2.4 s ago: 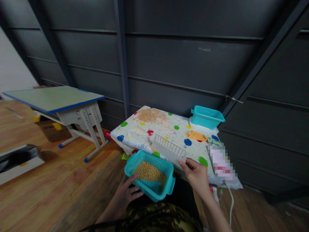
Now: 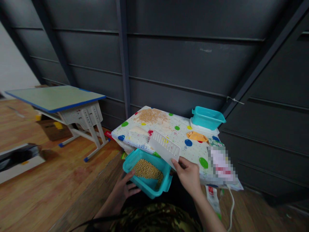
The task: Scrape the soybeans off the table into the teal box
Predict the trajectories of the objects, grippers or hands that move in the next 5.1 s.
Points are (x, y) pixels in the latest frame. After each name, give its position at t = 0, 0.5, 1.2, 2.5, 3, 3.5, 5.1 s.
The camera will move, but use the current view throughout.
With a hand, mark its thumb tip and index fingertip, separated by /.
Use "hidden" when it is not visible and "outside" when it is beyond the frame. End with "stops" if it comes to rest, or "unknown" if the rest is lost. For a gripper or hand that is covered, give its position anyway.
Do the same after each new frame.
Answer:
white slotted plastic scraper: (164, 148) (165, 151) (166, 126) (174, 122) (178, 123) hidden (171, 122)
left hand: (135, 170)/(133, 167) (135, 170)/(133, 167) (136, 172)/(133, 169) (136, 174)/(134, 172) stops
right hand: (173, 159)/(171, 165) (176, 161)/(174, 166) (174, 134)/(177, 140) (177, 127)/(182, 131) (180, 127)/(183, 129) unknown

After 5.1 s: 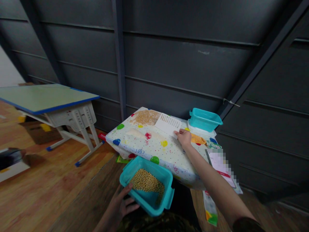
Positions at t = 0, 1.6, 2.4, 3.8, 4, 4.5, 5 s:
white slotted plastic scraper: (168, 124) (155, 127) (186, 145) (168, 135) (165, 135) (157, 159) (143, 141)
right hand: (174, 131)/(174, 132) (163, 134)/(167, 138) (191, 150)/(195, 143) (170, 139)/(173, 135) (175, 144)/(175, 143) (176, 162)/(168, 158) (161, 144)/(154, 144)

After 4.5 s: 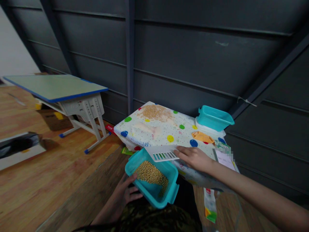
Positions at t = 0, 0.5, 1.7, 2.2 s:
teal box with soybeans: (152, 178) (152, 178) (154, 183) (154, 185)
white slotted plastic scraper: (162, 153) (150, 135) (152, 122) (143, 123)
right hand: (181, 157)/(174, 153) (167, 139)/(160, 138) (166, 128)/(164, 127) (157, 129)/(154, 126)

